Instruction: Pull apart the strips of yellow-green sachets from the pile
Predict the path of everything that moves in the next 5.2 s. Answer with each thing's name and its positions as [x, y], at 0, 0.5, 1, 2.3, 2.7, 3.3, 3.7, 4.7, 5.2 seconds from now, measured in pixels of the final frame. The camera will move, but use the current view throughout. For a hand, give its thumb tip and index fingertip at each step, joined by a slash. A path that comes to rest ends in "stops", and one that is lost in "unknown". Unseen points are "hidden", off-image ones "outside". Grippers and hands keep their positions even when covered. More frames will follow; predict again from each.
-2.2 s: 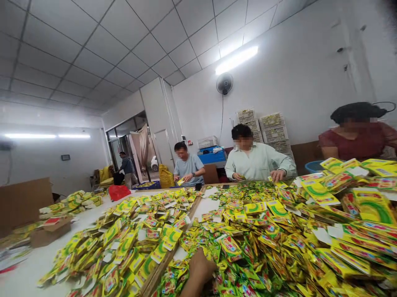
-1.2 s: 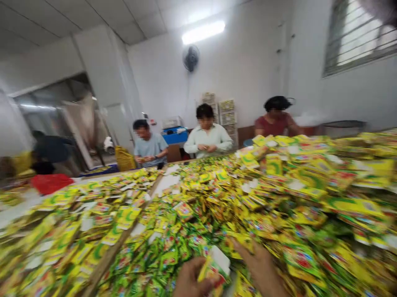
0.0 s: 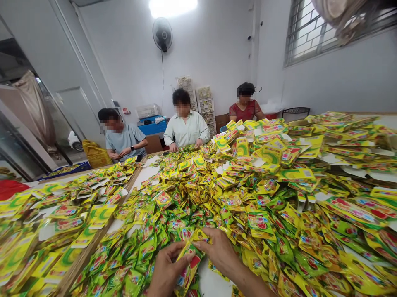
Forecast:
small yellow printed carton: [187, 268] [187, 268] [186, 266] [184, 269] [188, 271] [189, 254] [59, 224] hidden hidden
yellow-green sachet bunch: [198, 238] [197, 238] [195, 238] [193, 246] hidden hidden hidden hidden hidden
yellow-green sachet bunch: hidden hidden hidden hidden hidden hidden hidden [199, 240] [206, 227]
left hand: [194, 254]/[195, 247] [193, 255]/[194, 247] [192, 251]/[192, 243] [190, 255]/[192, 243] [194, 260]/[195, 247] [197, 267]/[195, 254] [93, 228]/[75, 228] [193, 246]/[186, 237] [168, 195]/[165, 208]
right hand: [198, 241]/[206, 247] [199, 239]/[198, 236] [197, 237]/[203, 243] [198, 239]/[201, 244] [196, 250]/[197, 247] [189, 253]/[191, 230] [213, 221]/[214, 222] [200, 234]/[205, 237] [203, 227]/[205, 218]

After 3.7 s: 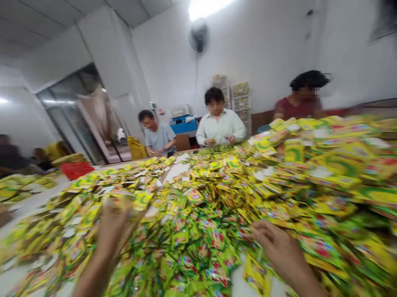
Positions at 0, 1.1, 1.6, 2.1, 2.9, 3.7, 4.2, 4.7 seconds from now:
small yellow printed carton: [194, 196] [194, 196] [195, 196] [202, 206] [222, 262] [219, 265] [230, 253] hidden
yellow-green sachet bunch: hidden [233, 248] [241, 237] [241, 238] [242, 240] hidden hidden hidden
left hand: [140, 209]/[127, 206] [228, 252]/[218, 240] [200, 194]/[196, 205] [204, 207]/[201, 204] [226, 253]/[226, 254] [224, 250]/[227, 248] [238, 272]/[231, 255] unknown
right hand: [251, 232]/[251, 233] [236, 242]/[241, 247] [239, 235]/[239, 226] unknown

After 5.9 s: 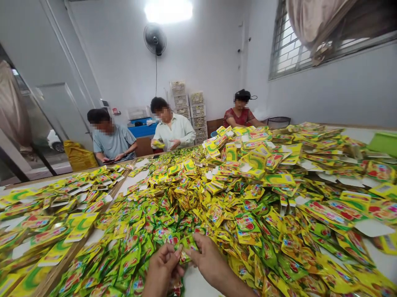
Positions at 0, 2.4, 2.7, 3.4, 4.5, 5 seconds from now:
yellow-green sachet bunch: [187, 247] hidden hidden [198, 237] hidden hidden
small yellow printed carton: hidden hidden hidden [182, 258] [180, 245] [148, 253]

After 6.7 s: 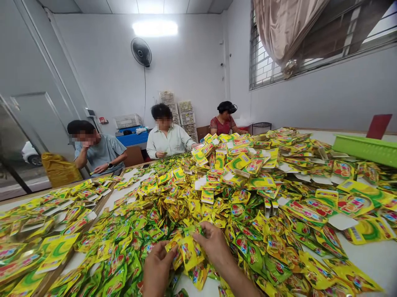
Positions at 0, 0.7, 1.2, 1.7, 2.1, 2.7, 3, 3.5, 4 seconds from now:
yellow-green sachet bunch: [189, 250] [188, 246] [219, 217] [207, 223] [178, 257] [189, 235] [189, 252] [187, 254] [184, 257]
small yellow printed carton: [207, 196] [207, 196] [207, 196] [186, 215] [157, 253] [173, 275] [171, 286] [172, 289] [167, 292]
left hand: [179, 246]/[172, 247] [191, 242]/[187, 237] [209, 194]/[202, 201] [182, 209]/[179, 213] [151, 246]/[149, 255] [172, 269]/[176, 265] [173, 270]/[175, 271] [177, 270]/[177, 271] [172, 269]/[173, 269]
right hand: [193, 234]/[194, 236] [190, 232]/[192, 239] [218, 210]/[216, 211] [205, 220]/[204, 218] [182, 264]/[175, 255] [190, 231]/[192, 229] [189, 251]/[187, 245] [184, 250]/[184, 243] [182, 254]/[189, 251]

